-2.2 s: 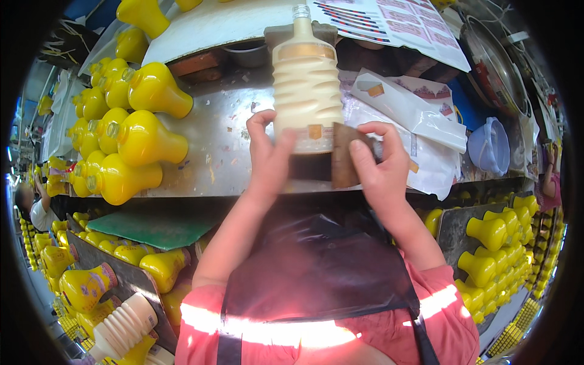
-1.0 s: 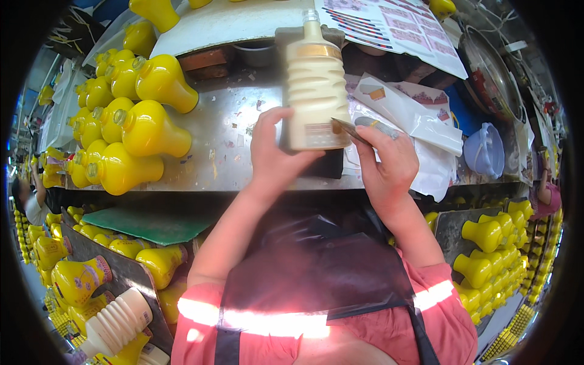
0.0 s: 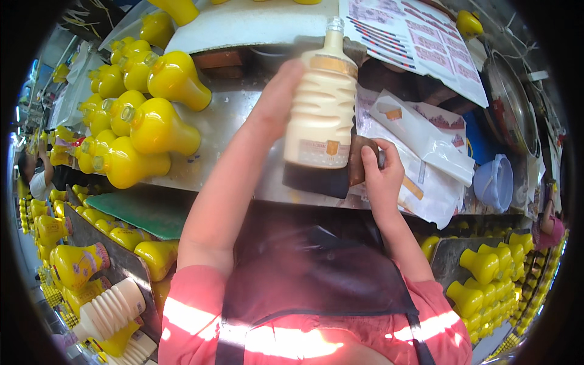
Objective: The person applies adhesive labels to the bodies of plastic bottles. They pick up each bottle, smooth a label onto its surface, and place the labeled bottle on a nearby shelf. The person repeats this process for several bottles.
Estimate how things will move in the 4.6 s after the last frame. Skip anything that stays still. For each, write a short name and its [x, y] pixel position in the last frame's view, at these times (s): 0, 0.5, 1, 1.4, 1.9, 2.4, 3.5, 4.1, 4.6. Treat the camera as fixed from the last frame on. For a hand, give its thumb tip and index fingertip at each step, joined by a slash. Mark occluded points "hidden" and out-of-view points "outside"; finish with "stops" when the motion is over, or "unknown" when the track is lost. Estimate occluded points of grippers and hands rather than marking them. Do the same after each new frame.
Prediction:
cream ribbed bottle with gold labels: [323, 105] [311, 111] [292, 158] [163, 334] outside [138, 358] [133, 359] stops
cream ribbed bottle: hidden outside outside outside outside outside outside [253, 242] [327, 112]
flat brown scraper: [360, 157] [311, 174] [274, 144] [225, 106] [176, 121] [170, 143] [201, 137] [364, 252] [373, 163]
left hand: [294, 64]/[310, 65] [309, 43]/[316, 45] [283, 172]/[234, 148] outside/[128, 360] outside outside outside [228, 176]/[134, 190] [336, 22]/[305, 21]
right hand: [368, 147]/[374, 141] [329, 199]/[315, 194] [381, 161]/[370, 135] [219, 74]/[188, 66] [169, 116]/[152, 105] [161, 136]/[147, 130] [185, 123]/[169, 120] [330, 245]/[329, 189] [339, 130]/[335, 97]

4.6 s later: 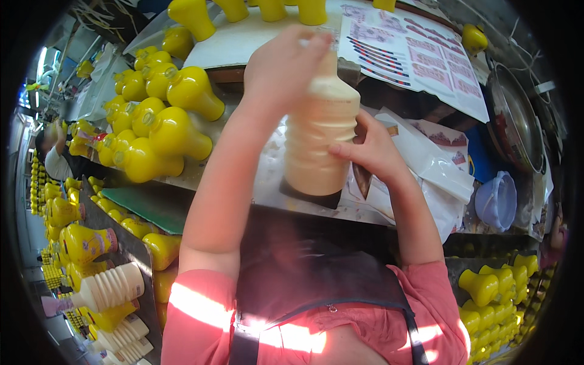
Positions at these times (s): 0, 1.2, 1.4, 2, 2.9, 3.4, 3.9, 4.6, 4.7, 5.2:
flat brown scraper: [362, 176] [434, 234] [437, 230] [449, 216] [466, 189] [476, 206] [453, 237] [439, 240] [437, 241] [434, 242]
translucent white cover sheet: [427, 160] [427, 160] [425, 154] [422, 153] [439, 154] [438, 153] [424, 172] [412, 174] [413, 170] [416, 166]
left hand: [325, 45]/[302, 44] [321, 164]/[299, 115] [348, 178]/[359, 147] [379, 181]/[392, 169] [405, 140]/[411, 132] [398, 93]/[408, 87] [396, 113]/[406, 111] [350, 147]/[365, 139] [334, 148]/[351, 140] [286, 184]/[299, 176]
right hand: [329, 144]/[332, 114] [446, 208]/[455, 192] [448, 192]/[453, 175] [448, 184]/[451, 166] [472, 155]/[472, 153] [481, 168]/[482, 166] [460, 206]/[461, 207] [444, 214]/[445, 215] [447, 211]/[447, 212] [435, 212]/[438, 203]

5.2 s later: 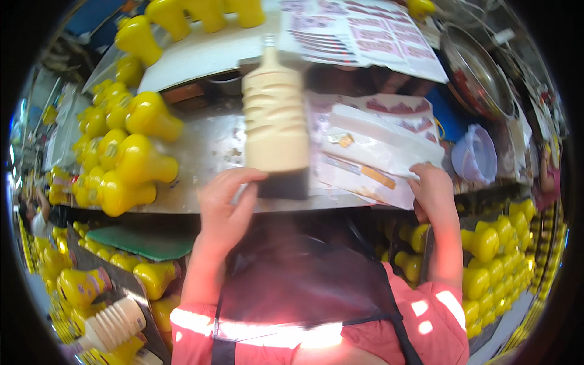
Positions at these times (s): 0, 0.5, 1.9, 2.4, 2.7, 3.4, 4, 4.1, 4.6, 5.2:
flat brown scraper: [420, 211] [363, 169] hidden hidden hidden hidden hidden hidden hidden hidden
white decal sheets with purple patterns: hidden hidden [172, 195] [172, 195] [173, 204] [174, 212] [175, 210] [174, 211] [171, 210] [164, 208]
left hand: [251, 186]/[262, 175] [230, 224]/[233, 218] [205, 181]/[212, 181] [193, 185]/[202, 186] [194, 197]/[206, 197] [197, 208]/[204, 210] [197, 204]/[201, 203] [193, 207]/[201, 204] [190, 209]/[196, 205] [185, 199]/[186, 194]
right hand: [413, 182]/[414, 172] [360, 143]/[361, 140] [233, 230]/[213, 214] [218, 215]/[203, 198] [195, 202]/[195, 191] [189, 201]/[190, 194] [192, 201]/[189, 192] [194, 201]/[190, 192] [208, 208]/[197, 199] [204, 193]/[201, 183]

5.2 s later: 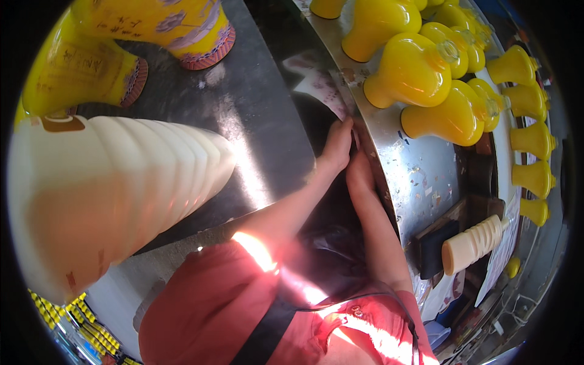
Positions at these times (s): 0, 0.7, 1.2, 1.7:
left hand: [350, 120]/[359, 122] [345, 104]/[342, 97] [337, 91]/[330, 84] [342, 125]/[340, 119]
right hand: [358, 138]/[364, 129] [351, 143]/[357, 141] [344, 139]/[347, 137] [348, 139]/[350, 136]

